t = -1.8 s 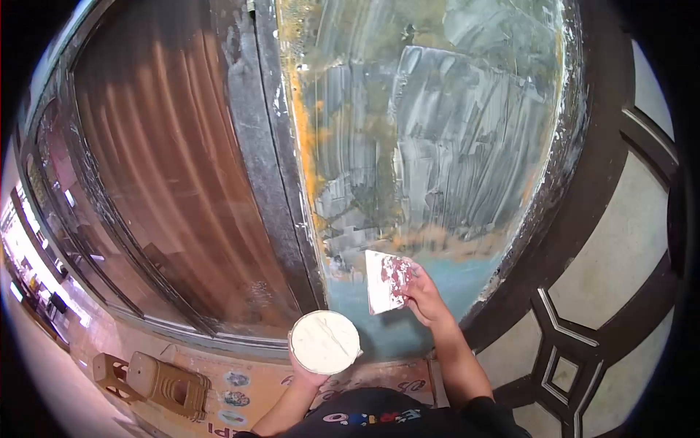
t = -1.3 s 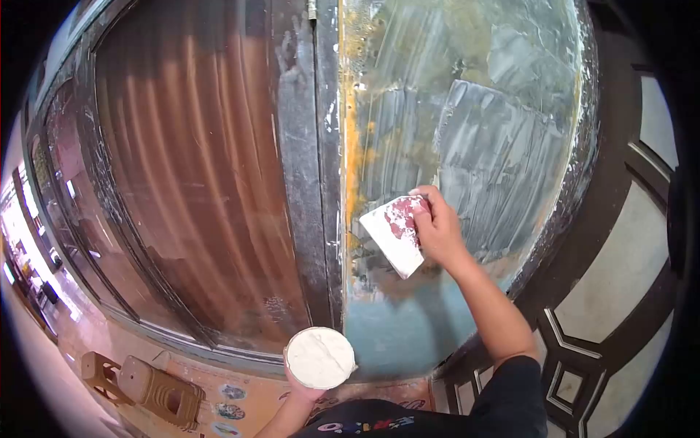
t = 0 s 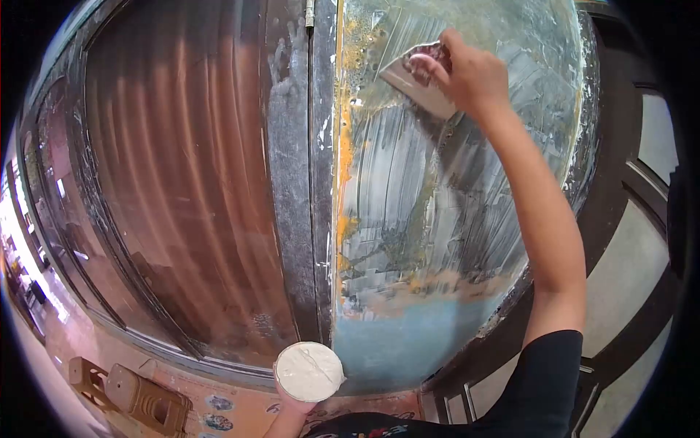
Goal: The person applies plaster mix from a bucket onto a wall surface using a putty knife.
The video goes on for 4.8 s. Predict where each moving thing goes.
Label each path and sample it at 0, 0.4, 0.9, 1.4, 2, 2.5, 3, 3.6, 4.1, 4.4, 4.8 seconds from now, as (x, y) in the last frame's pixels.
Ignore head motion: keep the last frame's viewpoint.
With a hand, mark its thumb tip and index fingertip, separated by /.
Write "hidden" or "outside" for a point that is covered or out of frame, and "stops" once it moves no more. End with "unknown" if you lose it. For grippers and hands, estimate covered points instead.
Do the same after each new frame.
small tub of white plaster: (308, 372) (313, 371) (320, 365) (300, 370) (319, 370) (326, 366) (325, 379) (310, 386) (319, 376) (324, 378) (330, 374)
red putty knife: (421, 79) (374, 179) (389, 73) (451, 36) (458, 6) (458, 40) (463, 7) (428, 61) (469, 34) (443, 154) (479, 90)
left hand: (277, 361)/(306, 345) (280, 361)/(310, 345) (289, 353)/(318, 340) (267, 364)/(294, 348) (286, 359)/(318, 346) (295, 356)/(323, 344) (295, 367)/(327, 353) (277, 377)/(303, 361) (288, 366)/(316, 352) (292, 369)/(322, 354) (298, 363)/(326, 346)
right hand: (417, 61)/(445, 50) (359, 163)/(378, 149) (388, 32)/(413, 32) (462, 4)/(481, 15) (479, 9)/(479, 1) (453, 81)/(457, 69) (485, 29)/(475, 10) (437, 89)/(425, 77) (494, 64)/(478, 45) (455, 170)/(445, 157) (480, 127)/(473, 110)

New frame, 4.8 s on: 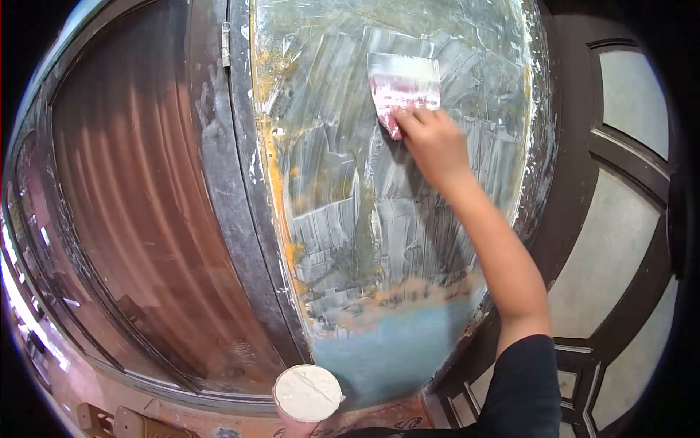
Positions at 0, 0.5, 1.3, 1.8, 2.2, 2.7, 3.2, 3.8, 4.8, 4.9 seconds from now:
small tub of white plaster: (307, 394) (315, 391) (314, 401) (320, 401) (316, 407) (316, 407) (316, 406) (303, 408) (306, 415) (303, 416)
red putty knife: (402, 92) (459, 61) (366, 228) (411, 115) (381, 152) (372, 297) (355, 265) (386, 194) (370, 343) (368, 344)
left hand: (275, 387)/(300, 368) (283, 382)/(312, 368) (280, 397)/(307, 378) (287, 392)/(318, 376) (286, 407)/(313, 385) unknown
right hand: (411, 130)/(399, 114) (468, 92)/(460, 69) (378, 249)/(368, 240) (424, 143)/(415, 129) (406, 172)/(392, 165) (383, 314)/(373, 306) (362, 286)/(350, 276) (394, 225)/(385, 207) (379, 356)/(367, 348) (382, 354)/(371, 345)

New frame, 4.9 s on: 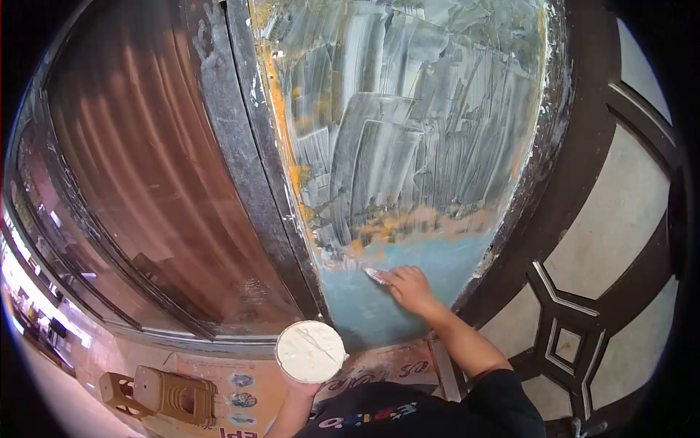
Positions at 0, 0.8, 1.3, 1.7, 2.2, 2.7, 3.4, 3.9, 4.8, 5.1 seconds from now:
small tub of white plaster: (310, 353) (301, 353) (302, 351) (297, 349) (318, 348) (338, 348) (379, 343) (395, 336) (349, 342) (345, 335)
red putty knife: (376, 276) (371, 289) (362, 259) (397, 221) (406, 261) (397, 280) (441, 212) (444, 184) (398, 138) (374, 191)
left hand: (277, 345)/(301, 325) (269, 343)/(296, 326) (273, 342)/(299, 326) (268, 339)/(295, 323) (288, 337)/(314, 321) (306, 341)/(333, 323) (348, 337)/(374, 316) (365, 329)/(388, 310) (316, 337)/(339, 317) (313, 329)/(341, 310)
right hand: (390, 288)/(380, 277) (383, 299)/(376, 289) (368, 280)/(354, 270) (398, 248)/(389, 232) (412, 281)/(404, 266) (403, 291)/(396, 281) (447, 235)/(438, 229) (444, 210)/(440, 198) (412, 163)/(405, 155) (384, 214)/(376, 209)

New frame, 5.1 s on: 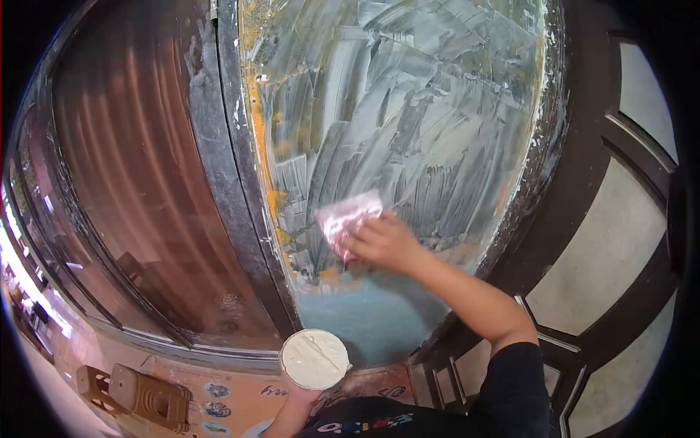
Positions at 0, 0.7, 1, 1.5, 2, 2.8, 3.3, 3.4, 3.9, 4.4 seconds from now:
small tub of white plaster: (314, 359) (299, 358) (295, 358) (286, 365) (301, 360) (364, 353) (402, 350) (405, 348) (385, 334) (374, 334)
red putty knife: (349, 221) (367, 240) (372, 123) (348, 296) (416, 157) (425, 306) (418, 329) (419, 329) (418, 294) (416, 290)
left hand: (283, 350)/(312, 334) (268, 349)/(294, 334) (263, 348)/(291, 333) (255, 356)/(279, 339) (275, 349)/(300, 337) (333, 343)/(363, 327) (378, 341)/(397, 327) (379, 340)/(399, 324) (359, 325)/(381, 306) (347, 322)/(376, 307)
right hand: (358, 245)/(350, 240) (377, 262)/(368, 255) (394, 148)/(376, 137) (355, 309)/(341, 301) (424, 192)/(413, 165) (438, 302)/(432, 293) (430, 328)/(417, 317) (432, 328)/(418, 319) (431, 290)/(426, 278) (431, 291)/(421, 281)

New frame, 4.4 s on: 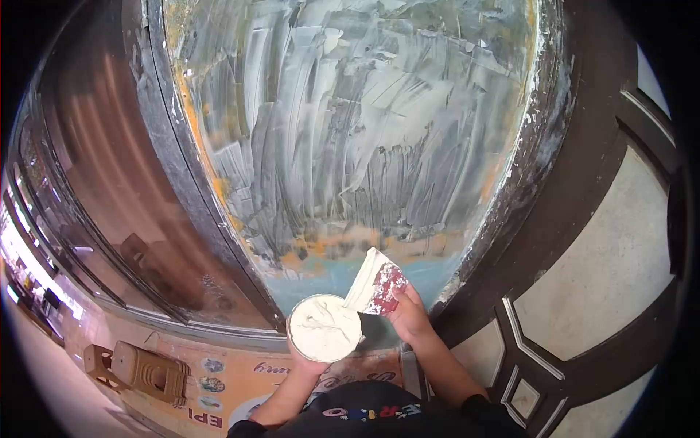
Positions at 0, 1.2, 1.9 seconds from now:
small tub of white plaster: (324, 328) (310, 333) (335, 333)
red putty knife: (377, 285) (483, 11) (453, 66)
left hand: (296, 313)/(329, 300) (278, 320)/(312, 306) (304, 321)/(333, 305)
right hand: (393, 288)/(386, 274) (509, 48)/(496, 15) (461, 95)/(448, 79)

